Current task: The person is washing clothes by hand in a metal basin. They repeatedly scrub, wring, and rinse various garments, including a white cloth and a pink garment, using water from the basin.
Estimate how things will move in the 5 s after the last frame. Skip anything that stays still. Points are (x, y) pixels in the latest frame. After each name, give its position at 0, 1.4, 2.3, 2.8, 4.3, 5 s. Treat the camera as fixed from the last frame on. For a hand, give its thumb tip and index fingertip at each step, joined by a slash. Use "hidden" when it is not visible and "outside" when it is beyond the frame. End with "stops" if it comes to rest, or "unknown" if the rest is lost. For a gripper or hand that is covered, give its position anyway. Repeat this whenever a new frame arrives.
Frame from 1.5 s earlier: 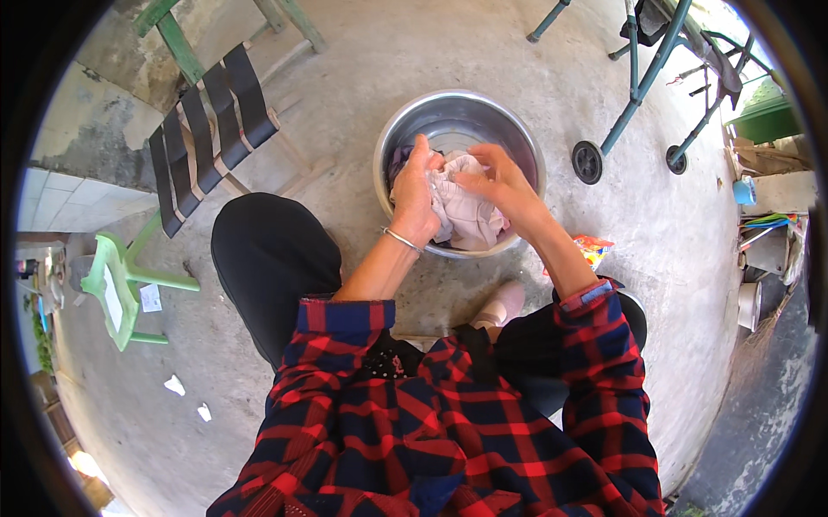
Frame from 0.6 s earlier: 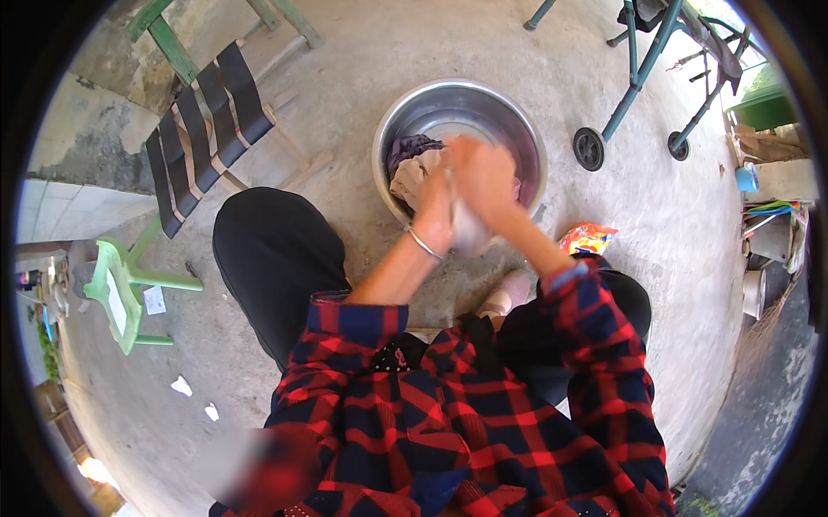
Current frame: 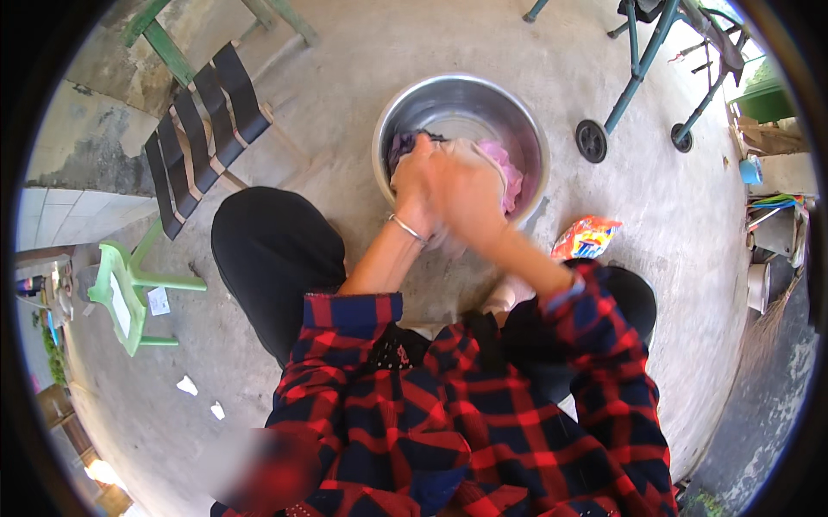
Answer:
pale pink garment: (463, 174) (471, 159) (454, 166) (449, 163) (437, 188) (470, 178)
left hand: (425, 141)/(438, 157) (474, 156)/(445, 104) (407, 147)/(413, 134) (379, 108)/(430, 108) (421, 137)/(440, 144) (420, 145)/(424, 159)
right hand: (421, 173)/(439, 175) (497, 108)/(503, 115) (478, 136)/(466, 107) (460, 150)/(470, 126) (427, 161)/(444, 160) (404, 182)/(425, 174)

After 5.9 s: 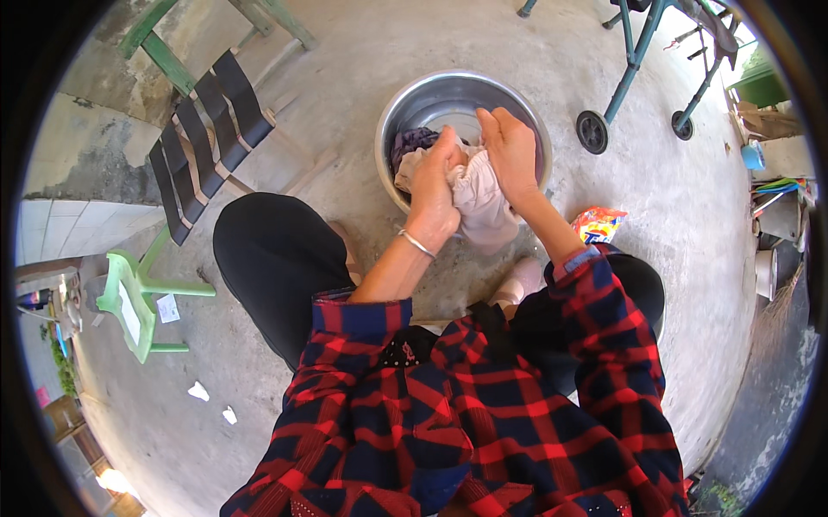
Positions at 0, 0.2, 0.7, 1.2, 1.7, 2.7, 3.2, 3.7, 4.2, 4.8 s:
pale pink garment: (475, 191) (459, 167) (464, 143) (457, 155) (444, 183) (472, 177) (469, 160) (450, 162) (450, 164) (451, 180)
left hand: (440, 131)/(445, 160) (379, 115)/(395, 146) (417, 103)/(440, 105) (382, 115)/(425, 107) (438, 138)/(456, 143) (409, 118)/(421, 140) (422, 117)/(439, 108) (405, 135)/(414, 120) (387, 111)/(420, 113) (433, 135)/(449, 145)
right hand: (478, 115)/(488, 128) (499, 98)/(493, 110) (485, 125)/(473, 104) (503, 110)/(473, 108) (440, 145)/(456, 149) (503, 101)/(493, 122) (497, 149)/(480, 107) (484, 121)/(472, 116) (475, 152)/(463, 117) (446, 163)/(457, 152)

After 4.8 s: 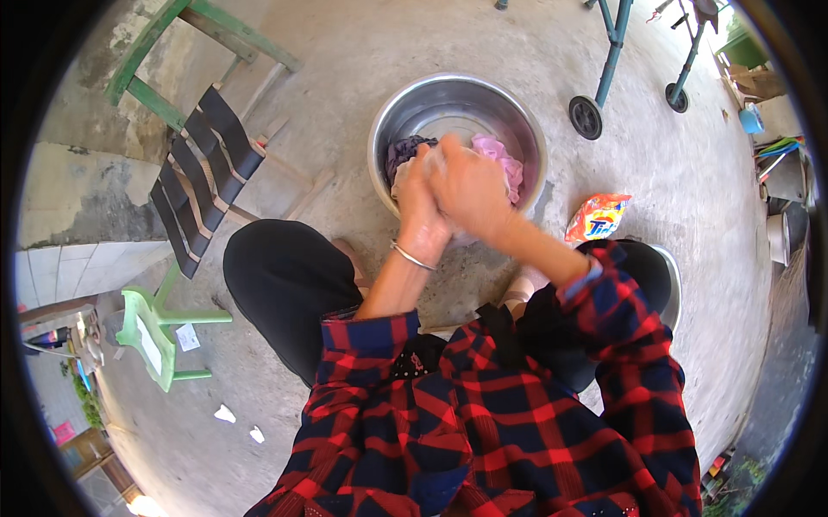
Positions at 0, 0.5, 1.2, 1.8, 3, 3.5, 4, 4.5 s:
pale pink garment: (440, 187) (461, 177) (470, 168) (467, 169) (460, 180) (433, 177) (404, 169) (447, 161)
left hand: (415, 145)/(433, 153) (422, 152)/(409, 128) (445, 159)/(439, 142) (461, 166)/(446, 138) (444, 165)/(444, 130) (396, 156)/(395, 146) (371, 138)/(405, 133) (416, 163)/(427, 174)
right hand: (432, 171)/(442, 159) (482, 124)/(467, 113) (594, 212)/(593, 217) (589, 220)/(592, 224) (458, 144)/(471, 132) (460, 161)/(440, 153) (418, 169)/(407, 144) (410, 181)/(422, 178)

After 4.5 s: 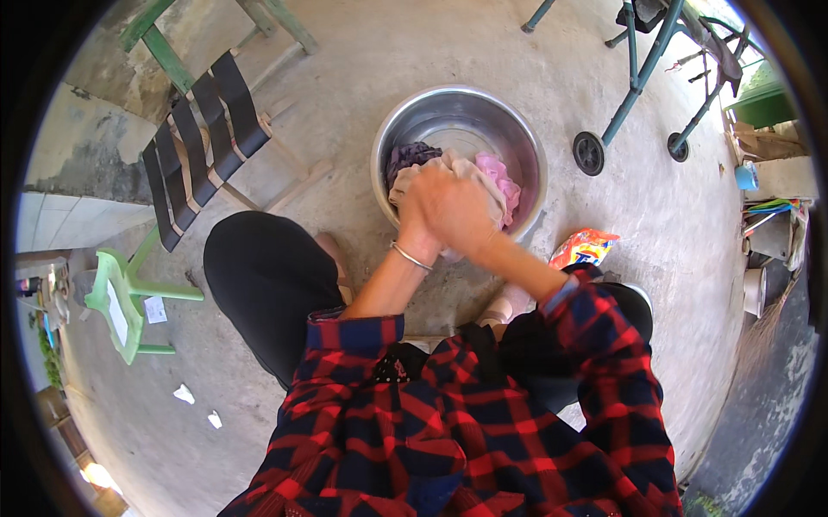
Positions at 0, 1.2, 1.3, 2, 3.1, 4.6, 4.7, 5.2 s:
pale pink garment: (459, 178) (480, 185) (489, 181) (469, 179) (460, 181) (465, 144) (464, 151) (513, 140)
left hand: (428, 174)/(437, 187) (454, 100)/(466, 111) (469, 97)/(483, 105) (463, 84)/(478, 97) (458, 73)/(476, 88) (426, 42)/(475, 81) (418, 38)/(463, 72) (491, 162)/(492, 90)
right hand: (419, 191)/(431, 190) (468, 98)/(477, 106) (485, 88)/(494, 100) (472, 88)/(481, 102) (462, 69)/(473, 91) (501, 79)/(478, 91) (495, 96)/(473, 98) (571, 68)/(554, 67)

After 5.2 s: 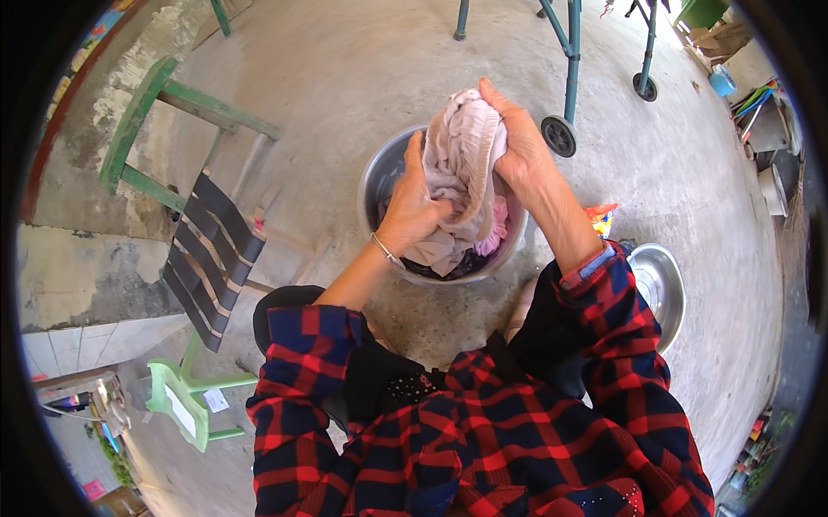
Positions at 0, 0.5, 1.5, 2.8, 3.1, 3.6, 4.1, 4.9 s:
pale pink garment: (459, 174) (458, 169) (438, 225) (420, 207) (430, 189) (427, 178) (414, 208) (447, 191)
left hand: (450, 200)/(428, 134) (443, 196)/(427, 145) (399, 135)/(421, 140) (375, 132)/(400, 134) (390, 147)/(399, 136) (334, 129)/(356, 129) (374, 143)/(393, 158) (444, 175)/(439, 163)
right hand: (482, 84)/(468, 91) (478, 82)/(476, 81) (393, 141)/(407, 133) (413, 156)/(405, 142) (437, 144)/(422, 124) (462, 124)/(437, 91) (376, 189)/(381, 172) (431, 108)/(430, 109)

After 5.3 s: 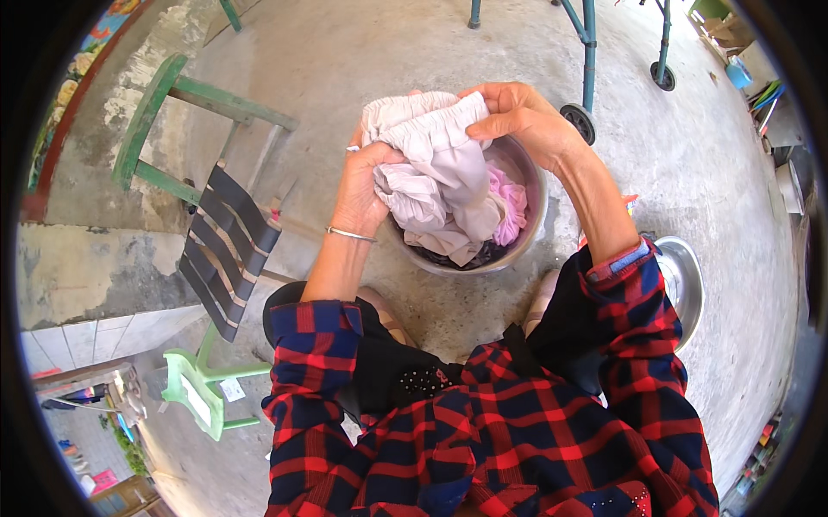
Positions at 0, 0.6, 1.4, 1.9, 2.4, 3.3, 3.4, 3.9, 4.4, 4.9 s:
pale pink garment: (433, 168) (431, 175) (454, 181) (447, 183) (446, 181) (456, 178) (476, 169) (469, 175) (478, 178) (462, 164)
left hand: (401, 150)/(408, 107) (390, 124)/(411, 133) (420, 132)/(438, 137) (434, 157)/(444, 133) (422, 149)/(434, 127) (393, 173)/(402, 142) (425, 178)/(430, 135) (415, 139)/(434, 138) (445, 167)/(449, 143) (385, 140)/(417, 127)
right hand: (472, 131)/(453, 107) (384, 196)/(394, 186) (459, 77)/(453, 107) (456, 106)/(446, 114) (456, 129)/(450, 138) (501, 81)/(480, 95) (510, 65)/(486, 83) (505, 164)/(489, 133) (505, 110)/(484, 102) (495, 125)/(475, 100)

